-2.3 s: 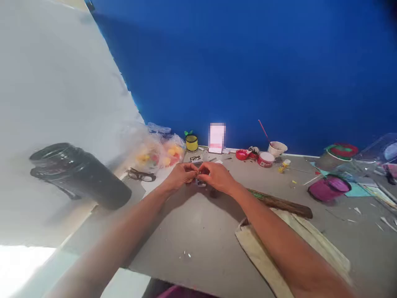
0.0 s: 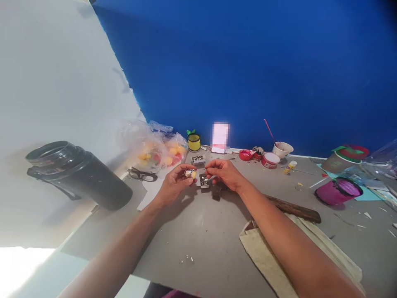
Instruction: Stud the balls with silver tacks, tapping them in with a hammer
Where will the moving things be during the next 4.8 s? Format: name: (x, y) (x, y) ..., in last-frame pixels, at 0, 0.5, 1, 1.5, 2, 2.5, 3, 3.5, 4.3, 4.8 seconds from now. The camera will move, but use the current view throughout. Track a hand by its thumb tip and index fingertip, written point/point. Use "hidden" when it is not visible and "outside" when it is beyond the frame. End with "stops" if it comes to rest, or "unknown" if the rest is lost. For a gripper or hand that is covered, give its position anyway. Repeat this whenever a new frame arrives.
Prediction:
claw hammer with wooden handle: (273, 203) (273, 203) (273, 203) (273, 203) (273, 203) (273, 203) (278, 204) (232, 160) (282, 194) (279, 202)
left hand: (195, 178)/(194, 170) (198, 182)/(196, 170) (200, 184)/(198, 171) (199, 182)/(195, 172) (195, 180)/(190, 171) (196, 179)/(191, 170) (190, 175)/(191, 168) (197, 182)/(196, 171) (191, 176)/(189, 169) (200, 177)/(202, 182)
right hand: (205, 170)/(205, 168) (199, 176)/(199, 176) (198, 178)/(200, 178) (197, 179)/(199, 178) (193, 178)/(196, 178) (194, 175)/(198, 177) (230, 197)/(230, 187) (216, 168)/(207, 162) (233, 190)/(232, 187) (228, 196)/(227, 189)

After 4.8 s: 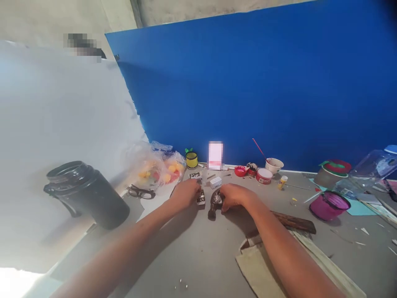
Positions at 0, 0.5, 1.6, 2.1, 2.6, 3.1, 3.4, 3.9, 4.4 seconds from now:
claw hammer with wooden handle: (273, 217) (274, 225) (265, 224) stops
left hand: (197, 193)/(198, 198) (198, 199)/(200, 201) (201, 188)/(202, 192) (199, 179)/(198, 182) (197, 184)/(199, 178) (194, 190)/(192, 181) (195, 192)/(193, 183) (196, 195)/(195, 185) (196, 196)/(196, 186)
right hand: (224, 213)/(223, 205) (223, 214)/(220, 203) (215, 186)/(215, 188) (195, 179)/(190, 178) (203, 180)/(205, 182) (205, 184)/(205, 186) (200, 186)/(201, 188) (196, 190)/(198, 191) (197, 190)/(198, 192)

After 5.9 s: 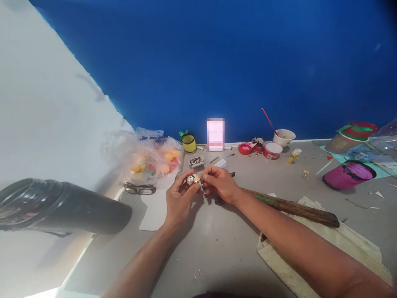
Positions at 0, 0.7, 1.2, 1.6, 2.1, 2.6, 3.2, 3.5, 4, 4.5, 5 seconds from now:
claw hammer with wooden handle: (278, 204) (278, 204) (278, 204) (278, 204) (284, 195) (263, 180) (260, 180) (282, 187) (275, 187) (264, 192) (264, 192)
left hand: (198, 183)/(193, 171) (199, 186)/(195, 174) (196, 183)/(192, 173) (197, 181)/(191, 170) (196, 181)/(191, 172) (200, 184)/(197, 174) (200, 186)/(195, 175) (187, 175)/(194, 181) (189, 181)/(196, 173) (194, 184)/(194, 183) (197, 183)/(189, 174)
right hand: (200, 176)/(202, 177) (199, 183)/(201, 185) (197, 180)/(200, 182) (203, 169)/(203, 176) (235, 191)/(235, 188) (214, 173)/(203, 163) (214, 173)/(205, 167) (227, 186)/(232, 183) (232, 202)/(234, 196) (221, 176)/(226, 177) (212, 169)/(218, 178)

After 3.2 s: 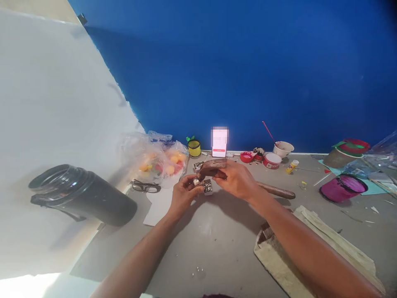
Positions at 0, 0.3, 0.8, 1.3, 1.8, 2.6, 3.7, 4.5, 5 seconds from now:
yellow ball studded with silver tacks: (197, 182) (196, 179) (197, 178) (194, 184) (192, 180) (191, 191) (188, 192) (185, 193) (183, 193)
claw hammer with wooden handle: (259, 185) (281, 193) (273, 193) (263, 199) stops
left hand: (204, 186)/(199, 177) (193, 175)/(199, 182) (195, 179)/(201, 174) (199, 183)/(199, 182) (201, 184)/(194, 175) (205, 187)/(204, 185) (200, 188)/(201, 182) (194, 185)/(196, 183) (195, 189)/(195, 182)
right hand: (217, 175)/(209, 169) (228, 190)/(234, 186) (233, 205)/(235, 199) (223, 180)/(228, 182) (215, 172)/(220, 182) (208, 175)/(203, 188) (209, 178)/(194, 184) (215, 171)/(189, 183) (218, 170)/(190, 184)

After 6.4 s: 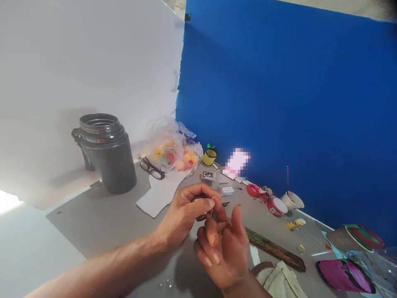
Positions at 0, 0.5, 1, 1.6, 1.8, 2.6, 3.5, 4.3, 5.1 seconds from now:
yellow ball studded with silver tacks: (202, 216) (201, 214) hidden hidden hidden hidden hidden (209, 190) (208, 191)
left hand: (215, 203)/(217, 205) (212, 205)/(214, 206) (204, 188)/(202, 193) (207, 202)/(206, 203) (206, 201)/(205, 203) (214, 192)/(214, 195) (214, 192)/(209, 197) (209, 186)/(210, 186) (212, 195)/(208, 184)
right hand: (233, 203)/(215, 202) (231, 203)/(210, 204) (227, 186)/(226, 190) (223, 190)/(221, 198) (222, 190)/(221, 200) (221, 191)/(220, 199) (210, 195)/(212, 188) (220, 194)/(220, 193) (217, 195)/(216, 195)

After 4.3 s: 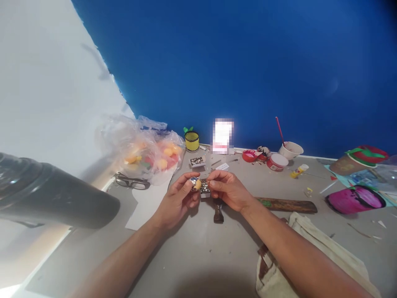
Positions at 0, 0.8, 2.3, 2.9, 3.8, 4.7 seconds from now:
claw hammer with wooden handle: (267, 204) (267, 204) (267, 204) (267, 204) (292, 200) (255, 168)
left hand: (193, 181)/(198, 177) (200, 188)/(195, 176) (203, 191)/(195, 178) (204, 189)/(194, 178) (198, 186)/(193, 173) (204, 192)/(202, 183)
right hand: (209, 183)/(210, 181) (205, 186)/(206, 185) (199, 188)/(204, 189) (198, 185)/(202, 186) (241, 203)/(243, 200) (220, 177)/(216, 171)

